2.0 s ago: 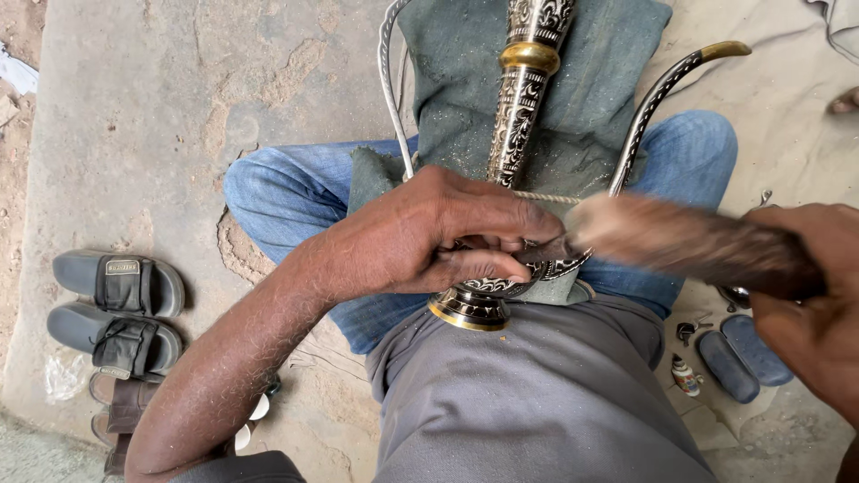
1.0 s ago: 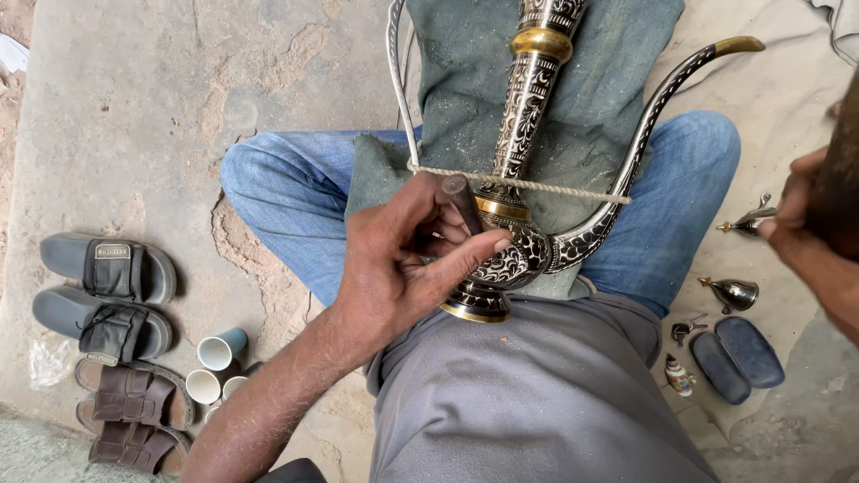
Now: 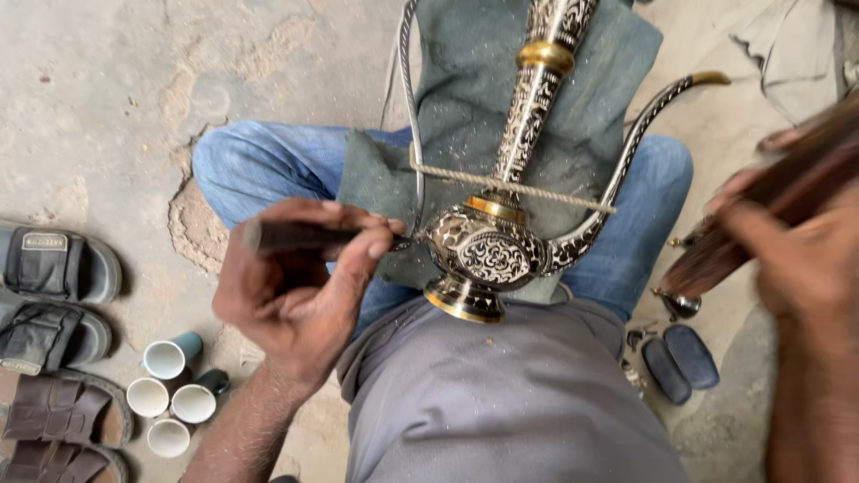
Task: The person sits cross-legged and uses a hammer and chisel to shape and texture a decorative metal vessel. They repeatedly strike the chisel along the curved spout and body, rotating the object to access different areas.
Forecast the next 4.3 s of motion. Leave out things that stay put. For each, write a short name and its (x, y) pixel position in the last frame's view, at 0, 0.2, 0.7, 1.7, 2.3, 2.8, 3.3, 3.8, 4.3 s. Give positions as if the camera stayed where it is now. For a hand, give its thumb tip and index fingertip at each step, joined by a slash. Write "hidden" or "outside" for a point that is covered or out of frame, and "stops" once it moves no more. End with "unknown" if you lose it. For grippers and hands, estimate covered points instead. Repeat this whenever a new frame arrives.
engraved metal ewer: (511, 158) (511, 158) (511, 158) (518, 127) (500, 149) (616, 160) (644, 199) (554, 169) (580, 136)
small steel chisel: (315, 239) (342, 198) (377, 147) (397, 118) (360, 208) (465, 215) (473, 248) (479, 273) (526, 295)
wooden mallet stick: (772, 201) (633, 262) hidden hidden hidden hidden hidden hidden hidden
thin twisted rope: (513, 188) (513, 188) (513, 188) (514, 161) (484, 201) (565, 286) (439, 222) (417, 212) (441, 209)
left hand: (385, 233)/(352, 210) (376, 206)/(361, 188) (389, 167)/(390, 152) (414, 137)/(420, 128) (389, 211)/(380, 199) (467, 243)/(469, 223) (514, 313)/(508, 296) (482, 282)/(482, 263) (508, 281)/(522, 259)
right hand: (731, 205)/(752, 167) (606, 288)/(627, 234) (579, 261)/(585, 215) (587, 204)/(599, 158) (547, 176)/(583, 107) (589, 134)/(625, 60) (675, 218)/(731, 187) (583, 145)/(584, 67) (611, 237)/(609, 179)

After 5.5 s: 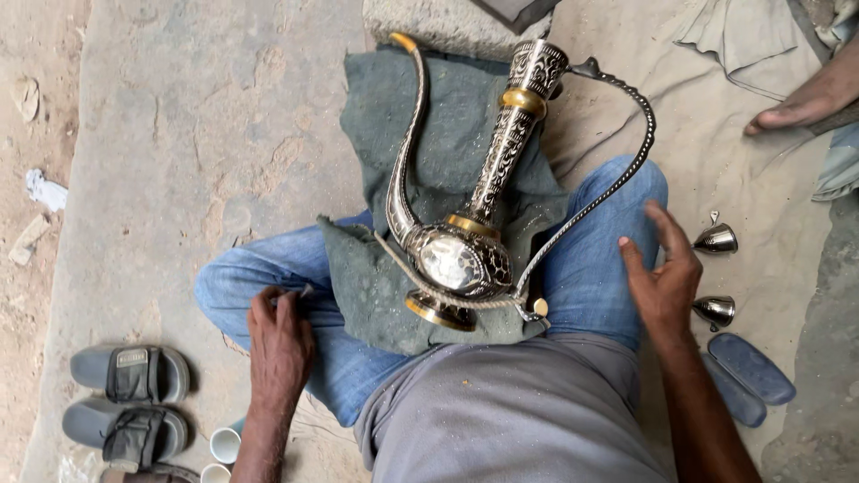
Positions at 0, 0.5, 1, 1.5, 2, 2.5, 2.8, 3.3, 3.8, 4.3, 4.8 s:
small steel chisel: (298, 294) (295, 270) (267, 253) (387, 234) (375, 189) (407, 128) (425, 130) (438, 125) (415, 140) (425, 137) (429, 135)
wooden mallet stick: hidden hidden hidden hidden (632, 220) (786, 253) (815, 208) outside (756, 9) (621, 21) (672, 15)
left hand: (297, 321)/(294, 289) (300, 289)/(303, 258) (286, 256)/(275, 246) (402, 247)/(396, 233) (392, 200)/(391, 185) (426, 154)/(415, 127) (435, 153)/(428, 108) (450, 161)/(430, 105) (437, 161)/(418, 139) (446, 169)/(417, 120) (447, 171)/(422, 120)
right hand: (611, 231)/(645, 193) (608, 226)/(641, 206) (548, 224)/(549, 189) (528, 199)/(526, 178) (612, 219)/(607, 198) (733, 252)/(770, 219) (747, 176)/(778, 157) (670, 68)/(692, 48) (660, 71)/(676, 40) (655, 78)/(666, 40) (650, 89)/(659, 45)

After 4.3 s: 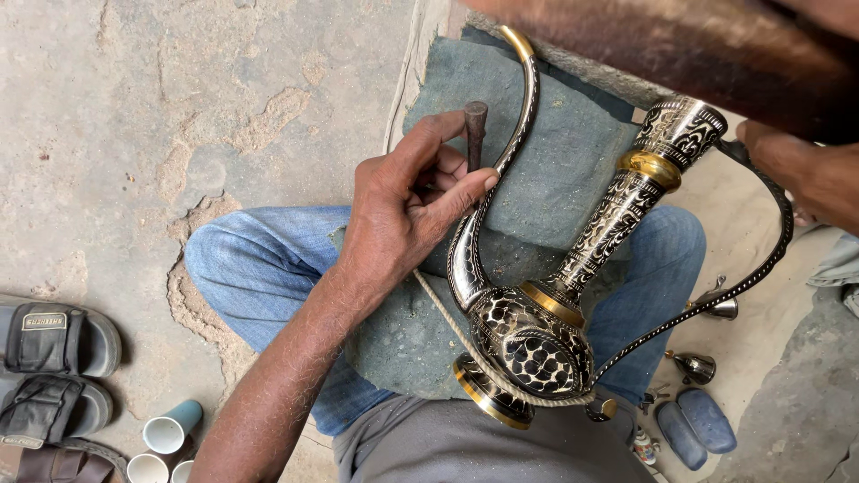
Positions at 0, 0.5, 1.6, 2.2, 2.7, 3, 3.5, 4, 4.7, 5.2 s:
small steel chisel: (475, 142) (479, 141) (484, 145) (466, 129) (457, 156) (458, 153) (469, 156) (479, 152) (488, 153) (491, 158)
wooden mallet stick: (698, 54) (750, 64) (692, 103) (740, 63) (784, 80) (705, 68) (641, 115) (676, 79) (763, 82) (665, 130)
left hand: (489, 185)/(471, 120) (488, 186)/(475, 121) (490, 188)/(487, 121) (482, 174)/(480, 119) (477, 193)/(453, 141) (478, 191)/(456, 133) (483, 195)/(469, 134) (491, 197)/(481, 128) (495, 198)/(490, 131) (496, 195)/(490, 127)
right hand: (714, 128)/(736, 90) (701, 137)/(722, 91) (691, 145)/(699, 89) (713, 128)/(722, 98) (732, 141)/(737, 120) (723, 136)/(727, 126) (718, 150)/(729, 146) (729, 159)/(748, 163) (734, 167)/(753, 172) (747, 176)/(761, 176)

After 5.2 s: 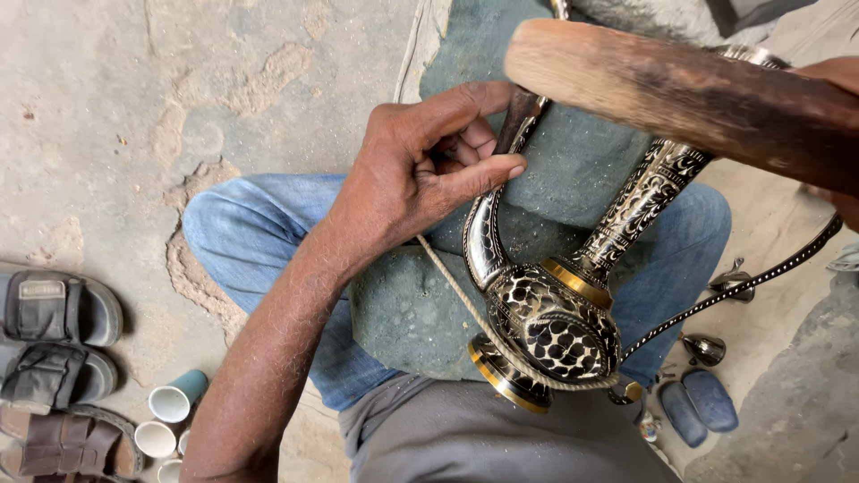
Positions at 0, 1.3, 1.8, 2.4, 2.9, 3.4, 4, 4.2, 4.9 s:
small steel chisel: (511, 126) (493, 116) (448, 159) (448, 147) (466, 150) (472, 147) (479, 149) (481, 150) (486, 147)
wooden mallet stick: (691, 101) outside (758, 27) (623, 39) (619, 91) (645, 46) (655, 92) (661, 93) (745, 52)
left hand: (514, 167)/(512, 90) (509, 157)/(504, 92) (473, 192)/(454, 170) (482, 177)/(446, 120) (489, 184)/(462, 128) (495, 191)/(476, 127) (498, 195)/(484, 128) stops
right hand: (777, 152)/(791, 153) (801, 94)/(800, 79) (819, 102)/(811, 82) (783, 100)/(756, 65) (728, 107)/(654, 21) (770, 131)/(736, 88) (766, 139)/(759, 110) (763, 140)/(761, 114) (744, 126)/(758, 108)

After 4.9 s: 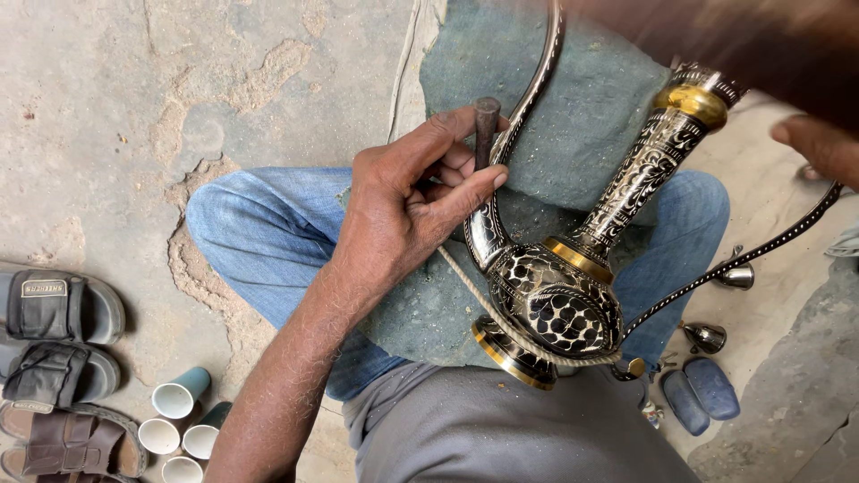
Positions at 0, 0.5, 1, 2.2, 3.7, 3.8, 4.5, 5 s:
small steel chisel: (485, 137) (435, 158) (448, 150) (469, 156) (451, 163) (451, 166) (460, 163) (467, 163)
wooden mallet stick: (738, 43) (646, 29) (700, 40) hidden hidden (595, 102) (556, 70) (616, 71)
left hand: (497, 183)/(485, 113) (476, 179)/(435, 159) (477, 179)/(444, 134) (491, 187)/(467, 141) (481, 192)/(449, 145) (482, 193)/(452, 146) (486, 198)/(458, 147) (489, 198)/(462, 147)
right hand: (739, 116)/(752, 99) (741, 106)/(737, 81) (708, 90)/(681, 18) unknown

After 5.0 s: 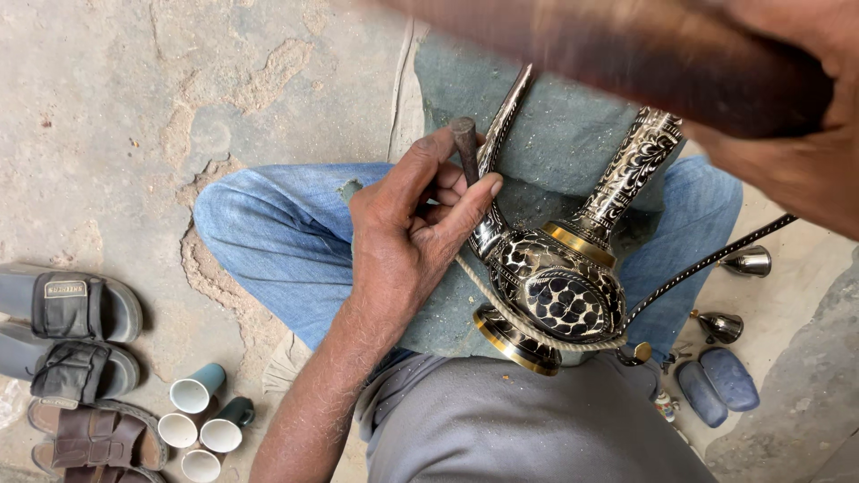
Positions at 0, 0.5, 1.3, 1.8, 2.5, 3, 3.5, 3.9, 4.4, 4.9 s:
small steel chisel: (468, 154) (475, 161) (497, 152) (509, 158) (520, 164) (524, 165) (479, 130) (489, 146) (498, 139) (506, 142)
wooden mallet stick: (617, 54) (607, 98) (780, 62) (723, 119) (721, 147) (744, 89) (761, 35) (686, 101) (696, 57) (848, 24)
left hand: (492, 189)/(463, 138) (496, 191)/(468, 131) (509, 201)/(499, 126) (516, 205)/(515, 129) (519, 209)/(529, 139) (521, 209)/(533, 142) (503, 178)/(483, 116) (504, 188)/(488, 116) (509, 188)/(500, 114) (513, 191)/(509, 114)
right hand: (661, 121)/(636, 36) (696, 120)/(651, 58) (765, 204)/(760, 110) (774, 216)/(767, 133) (787, 221)/(780, 150) (791, 217)/(793, 150) (753, 132)/(764, 131) (742, 130)/(756, 109) (748, 148)/(750, 121) (762, 130)/(779, 142)

